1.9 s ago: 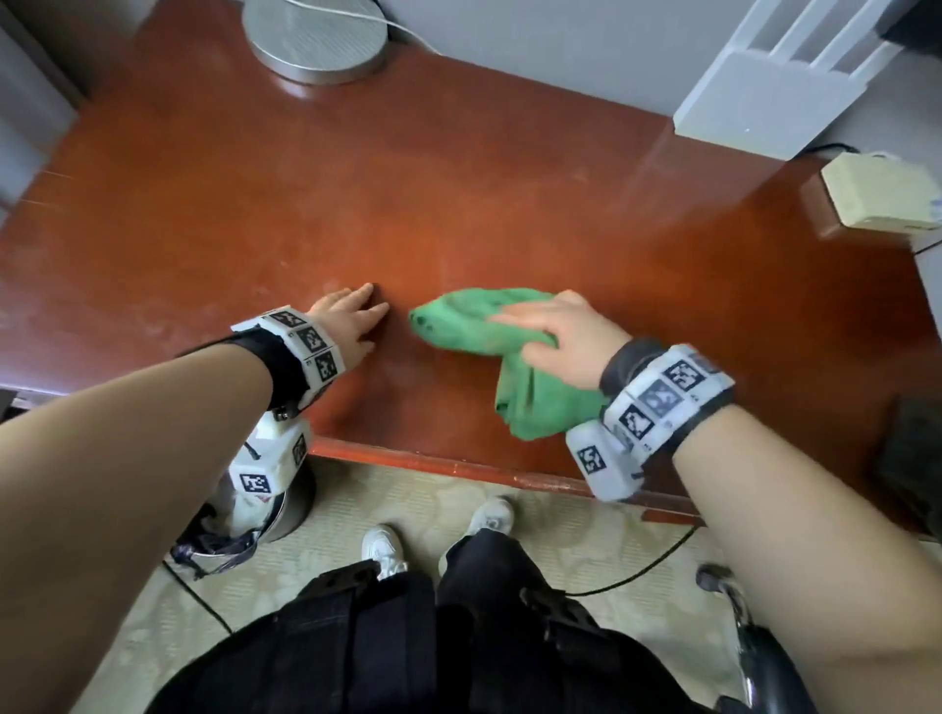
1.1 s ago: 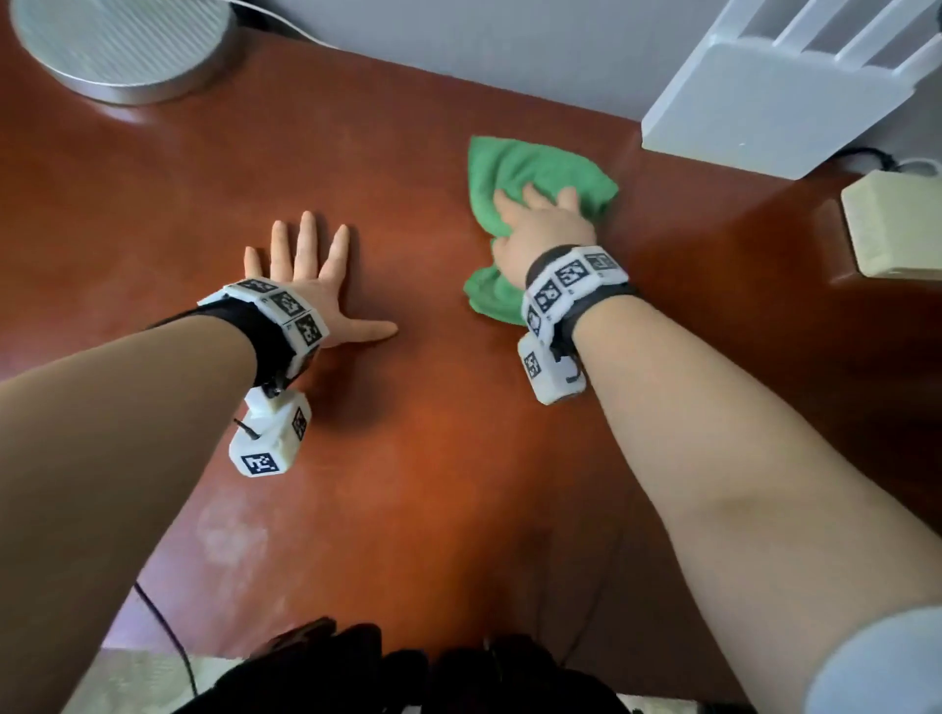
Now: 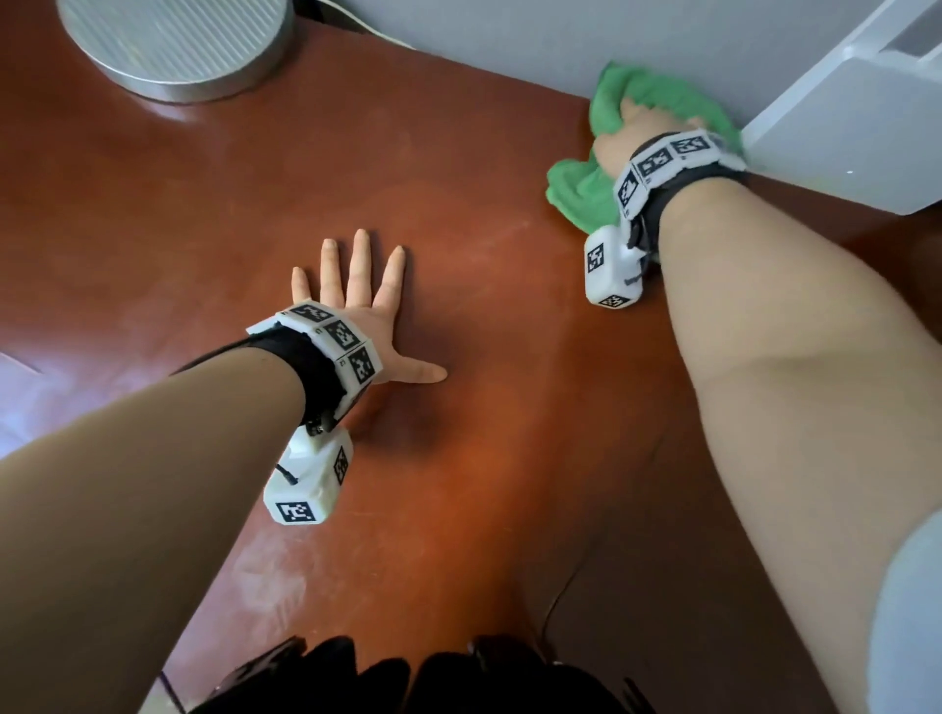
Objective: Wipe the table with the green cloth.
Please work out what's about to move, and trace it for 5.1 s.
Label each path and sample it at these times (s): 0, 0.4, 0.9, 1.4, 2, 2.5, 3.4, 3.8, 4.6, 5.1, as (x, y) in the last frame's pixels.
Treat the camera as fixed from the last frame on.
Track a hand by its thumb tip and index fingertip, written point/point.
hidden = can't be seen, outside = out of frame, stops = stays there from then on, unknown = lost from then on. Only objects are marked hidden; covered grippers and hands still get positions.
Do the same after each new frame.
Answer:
green cloth: (633, 135) (552, 160) (524, 276) (474, 303) (444, 107) (385, 55) (336, 57) (432, 143) (363, 193) (360, 227)
left hand: (448, 376)/(398, 250) (448, 376)/(396, 249) (449, 377)/(397, 245) (369, 350)/(358, 244) (284, 299)/(229, 174) (282, 304)/(227, 176) stops
right hand: (606, 145)/(623, 121) (554, 172)/(540, 126) (536, 285)/(482, 256) (481, 326)/(430, 292) (430, 130)/(422, 90) (367, 61)/(371, 40) (312, 74)/(311, 52) (425, 145)/(403, 110) (354, 228)/(328, 179) (350, 249)/(318, 206)

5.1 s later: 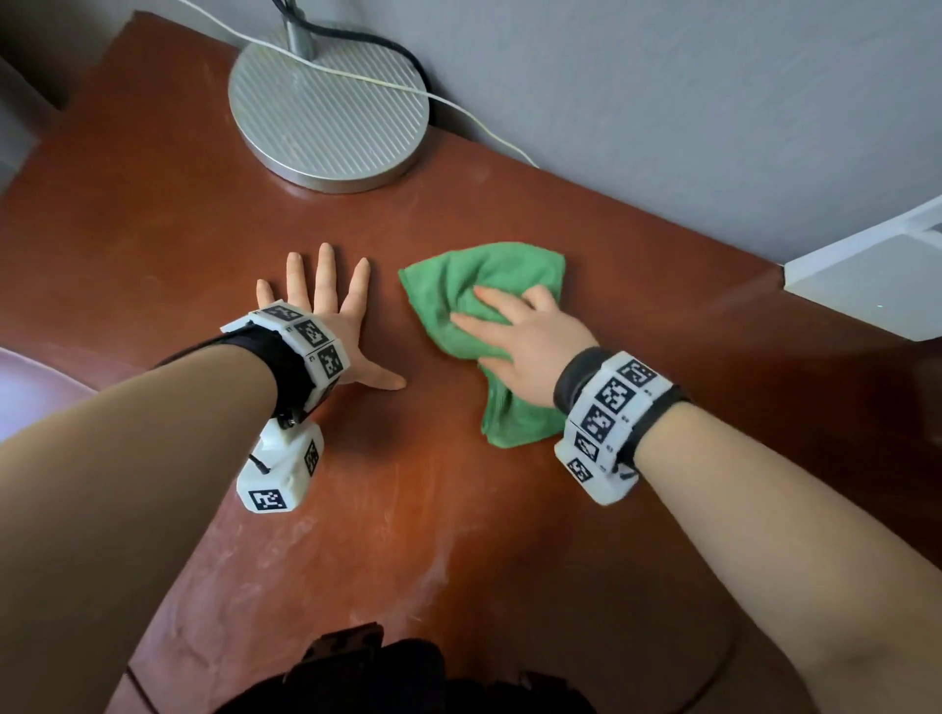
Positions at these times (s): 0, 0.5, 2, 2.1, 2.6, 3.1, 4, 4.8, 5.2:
green cloth: (490, 324) (488, 175) (605, 408) (702, 432) (564, 463) (412, 631) (568, 690) outside (537, 696)
left hand: (407, 389)/(364, 261) (406, 389)/(362, 262) (401, 400)/(365, 265) (401, 400)/(366, 266) (331, 480)/(321, 384) (240, 646)/(192, 538) (242, 650)/(195, 536) (239, 649)/(193, 536) (218, 651)/(190, 542)
right hand: (481, 344)/(453, 302) (474, 199)/(459, 159) (602, 432)/(596, 365) (666, 435)/(683, 383) (552, 496)/(547, 422) (422, 666)/(374, 596) outside/(545, 636) outside/(366, 683) outside/(515, 638)

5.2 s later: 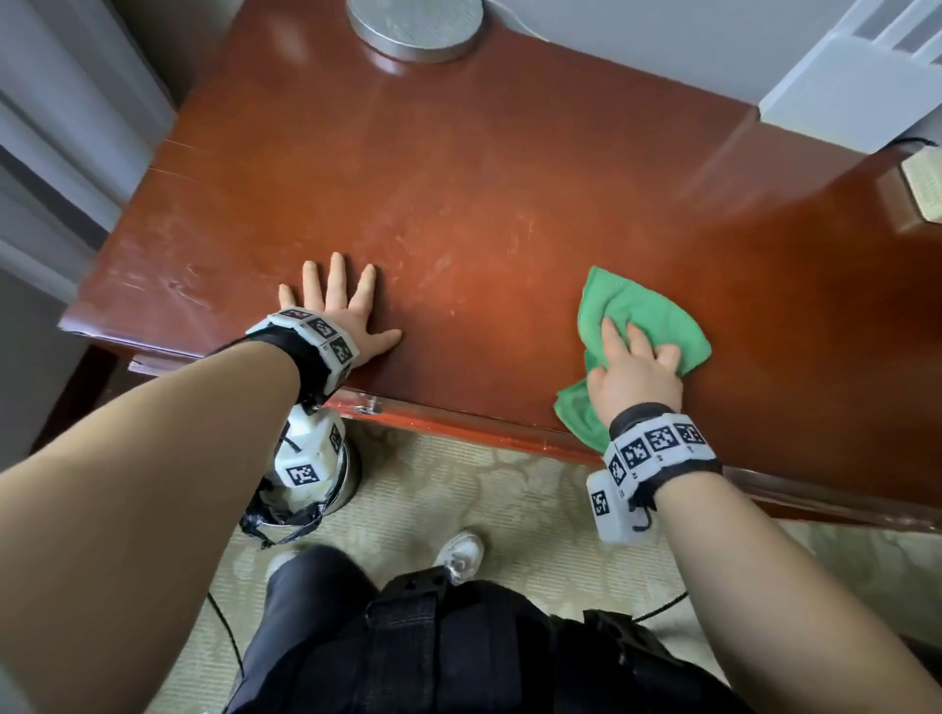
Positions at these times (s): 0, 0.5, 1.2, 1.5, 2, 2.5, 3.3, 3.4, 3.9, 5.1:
green cloth: (630, 342) (399, 307) (448, 255) (324, 332) (301, 343) (279, 346) (452, 207) (524, 187) (364, 269) (687, 244)
left hand: (405, 333)/(374, 269) (241, 359)/(222, 254) (232, 376)/(221, 250) (233, 377)/(223, 251) (236, 375)/(222, 252) (232, 374)/(222, 254) (282, 303)/(256, 219) (305, 292)/(272, 209) (307, 314)/(277, 205) (413, 281)/(396, 194)
right hand: (604, 365)/(607, 316) (407, 318)/(392, 266) (428, 275)/(429, 239) (336, 363)/(293, 320) (320, 372)/(270, 340) (288, 376)/(247, 338) (459, 193)/(446, 163) (536, 180)/(538, 143) (375, 277)/(332, 260) (657, 251)/(681, 222)

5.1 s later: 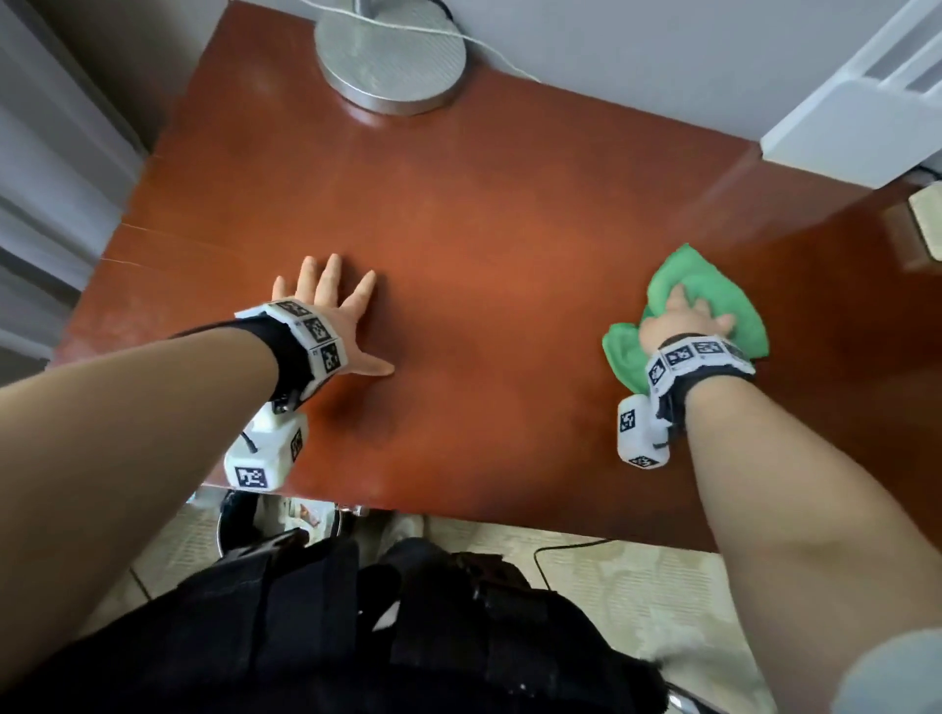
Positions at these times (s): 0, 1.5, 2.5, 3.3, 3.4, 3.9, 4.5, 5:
green cloth: (689, 312) (229, 376) (142, 298) (402, 247) (343, 221) (386, 144) (266, 79) (196, 81)
left hand: (395, 372)/(372, 272) (62, 485)/(37, 394) outside (135, 387)/(106, 303) (127, 375)/(88, 292) (173, 309)/(129, 224) (227, 249)/(185, 163) (227, 254)/(180, 157)
right hand: (657, 321)/(682, 285) (233, 408)/(205, 348) (132, 332)/(115, 279) (371, 263)/(397, 220) (315, 242)/(334, 191) (361, 159)/(368, 116) (246, 86)/(269, 79) (183, 86)/(162, 64)

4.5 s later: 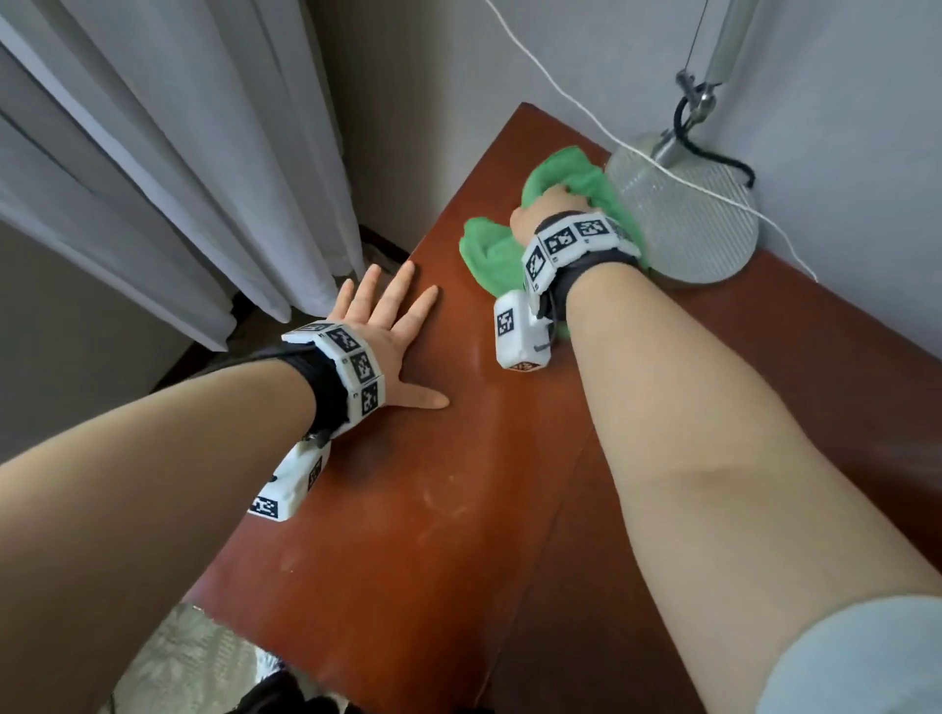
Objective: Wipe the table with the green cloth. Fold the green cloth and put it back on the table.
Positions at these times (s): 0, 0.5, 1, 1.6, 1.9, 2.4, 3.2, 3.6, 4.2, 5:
green cloth: (548, 218) (479, 204) (527, 209) (637, 320) (454, 437) (343, 498) outside outside hidden outside
left hand: (450, 405)/(434, 285) (445, 407)/(434, 281) (437, 421)/(434, 286) (388, 480)/(376, 352) (331, 560)/(318, 400) (271, 626)/(245, 466) outside/(278, 617) outside unknown
right hand: (528, 225)/(546, 212) (469, 212)/(450, 173) (505, 227)/(504, 179) (609, 336)/(619, 287) (477, 448)/(422, 411) (362, 523)/(304, 481) outside/(313, 689) outside unknown

